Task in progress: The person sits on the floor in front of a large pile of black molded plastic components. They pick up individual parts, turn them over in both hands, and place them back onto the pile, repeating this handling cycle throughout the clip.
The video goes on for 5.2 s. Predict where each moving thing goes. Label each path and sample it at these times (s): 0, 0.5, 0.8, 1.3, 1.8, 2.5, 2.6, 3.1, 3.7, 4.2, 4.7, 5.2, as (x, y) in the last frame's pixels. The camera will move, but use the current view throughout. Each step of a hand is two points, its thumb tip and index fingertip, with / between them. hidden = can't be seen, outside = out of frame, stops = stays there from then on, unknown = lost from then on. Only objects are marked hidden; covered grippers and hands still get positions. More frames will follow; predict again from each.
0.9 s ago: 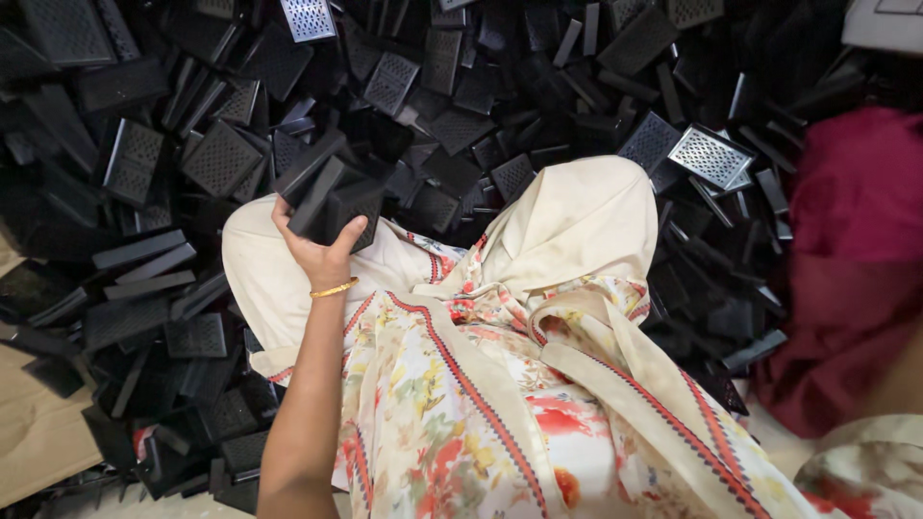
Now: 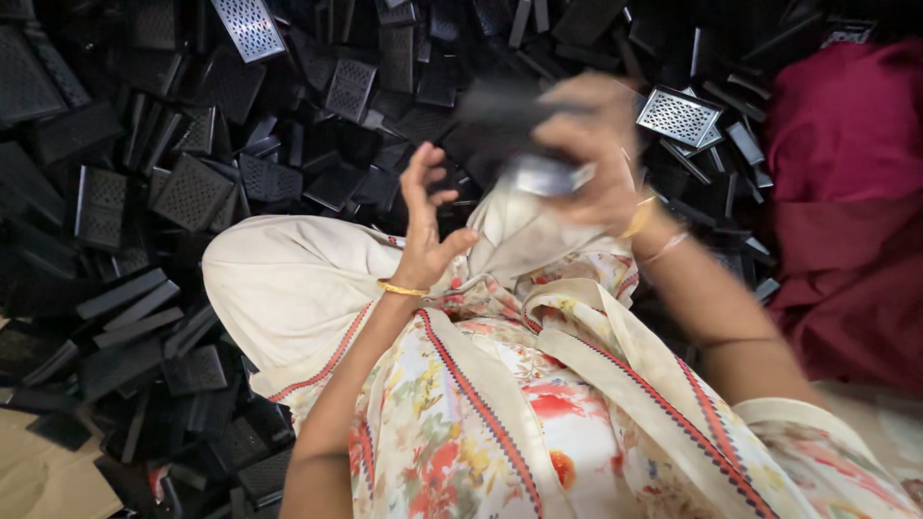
black plastic case half: hidden hidden hidden hidden (387, 98) (392, 155) (383, 183) (397, 219) (378, 221) (401, 178) (396, 198) (396, 189)
perforated black plastic case half: hidden hidden hidden hidden (448, 57) (437, 200) (437, 199) (429, 206) (416, 198) (410, 216) (410, 163) hidden
left hand: (474, 229)/(422, 154) (360, 218)/(342, 204) (380, 172)/(371, 159) (419, 133)/(409, 95) (389, 132)/(368, 80) (413, 195)/(398, 164) (412, 206)/(377, 166) (420, 258)/(391, 211) (404, 264)/(378, 218) (401, 229)/(371, 193) (385, 199)/(367, 178) (371, 126)/(365, 120)

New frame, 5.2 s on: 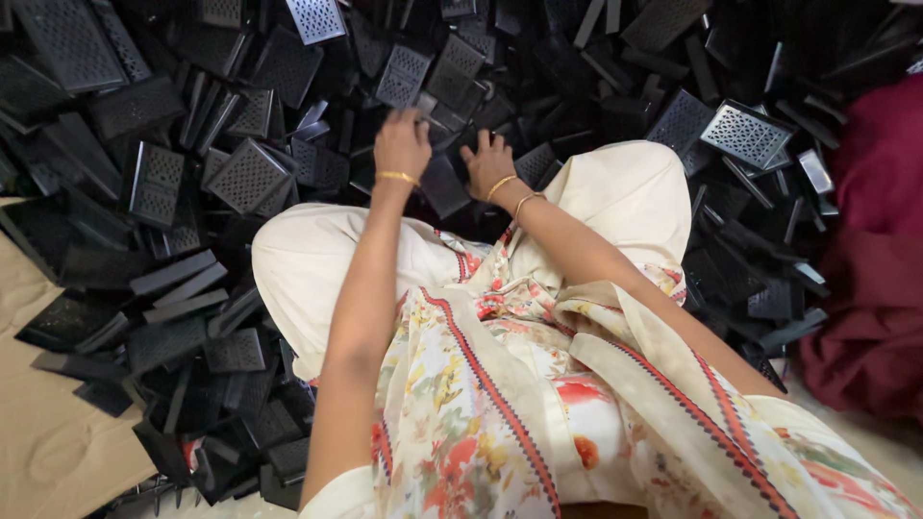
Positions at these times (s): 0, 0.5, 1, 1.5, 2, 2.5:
black plastic case half: hidden (478, 63) (477, 63) (515, 166) (529, 156) (456, 202)
black plastic case half: hidden (519, 135) (567, 111) (534, 129) (546, 152) (467, 159)
left hand: (429, 121)/(423, 114) (482, 90)/(459, 22) (497, 93)/(469, 42) (513, 200)/(512, 133) (525, 210)/(507, 150) (443, 190)/(431, 169)
right hand: (467, 184)/(461, 147) (517, 147)/(520, 107) (565, 131)/(589, 80) (542, 172)/(570, 81) (567, 135)/(569, 90) (484, 180)/(494, 151)

